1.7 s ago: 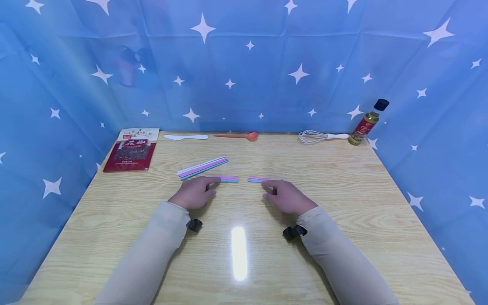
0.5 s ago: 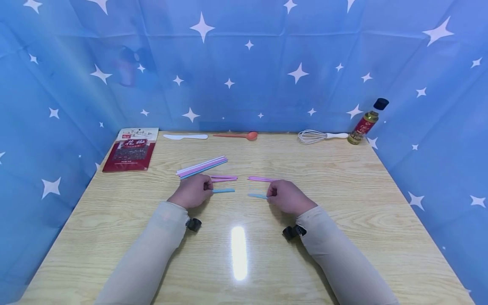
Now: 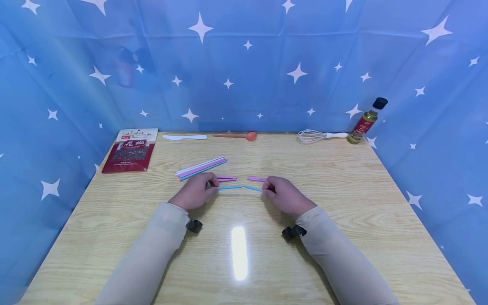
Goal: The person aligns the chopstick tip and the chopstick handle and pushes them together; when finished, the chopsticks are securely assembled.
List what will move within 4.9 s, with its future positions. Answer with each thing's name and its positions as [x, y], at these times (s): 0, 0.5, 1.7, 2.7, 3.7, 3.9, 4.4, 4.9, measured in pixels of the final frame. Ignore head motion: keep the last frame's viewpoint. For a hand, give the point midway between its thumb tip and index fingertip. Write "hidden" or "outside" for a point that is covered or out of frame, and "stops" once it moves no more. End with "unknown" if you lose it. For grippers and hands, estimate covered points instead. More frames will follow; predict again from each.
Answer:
blue chopstick handle: [228, 187] [229, 185] [230, 181] [218, 173] [196, 174] stops
blue chopstick tip: [255, 189] [255, 186] [256, 182] [244, 169] [217, 166] stops
pink chopstick handle: [226, 180] [226, 180] [226, 180] [226, 180] [226, 180] [226, 180] [226, 180] [220, 189]
left hand: [224, 188] [224, 186] [226, 181] [211, 174] [189, 178] [195, 175] [221, 183] [218, 190]
right hand: [270, 193] [269, 190] [267, 184] [271, 176] [266, 180] [266, 181] [266, 187] [267, 188]

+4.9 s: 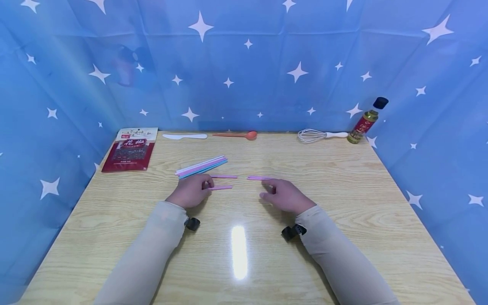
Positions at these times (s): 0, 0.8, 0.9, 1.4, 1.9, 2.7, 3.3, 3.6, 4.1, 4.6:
pink chopstick handle: [220, 188] [223, 189] [224, 188] [229, 185] [232, 185] [232, 183] [203, 174] [198, 175] [198, 175] [205, 172]
pink chopstick tip: [257, 180] [262, 197] [263, 196] [255, 185] [254, 185] [256, 184] [228, 166] [221, 167] stops
left hand: [218, 189] [220, 188] [221, 188] [225, 186] [229, 186] [228, 183] [199, 173] [194, 178] [194, 178] [219, 180]
right hand: [267, 188] [274, 197] [274, 197] [266, 185] [265, 185] [265, 183] [268, 178] [267, 179] [267, 179] [270, 183]

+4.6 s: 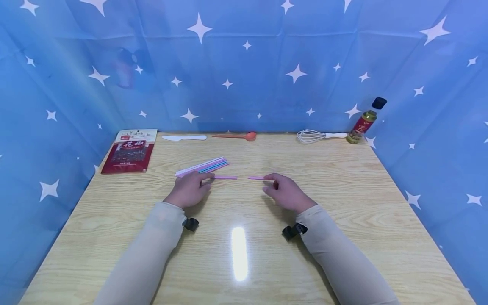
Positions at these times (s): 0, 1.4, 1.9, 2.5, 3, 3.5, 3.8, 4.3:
pink chopstick handle: [224, 178] [223, 189] [229, 186] stops
pink chopstick tip: [258, 178] [255, 188] [256, 187] stops

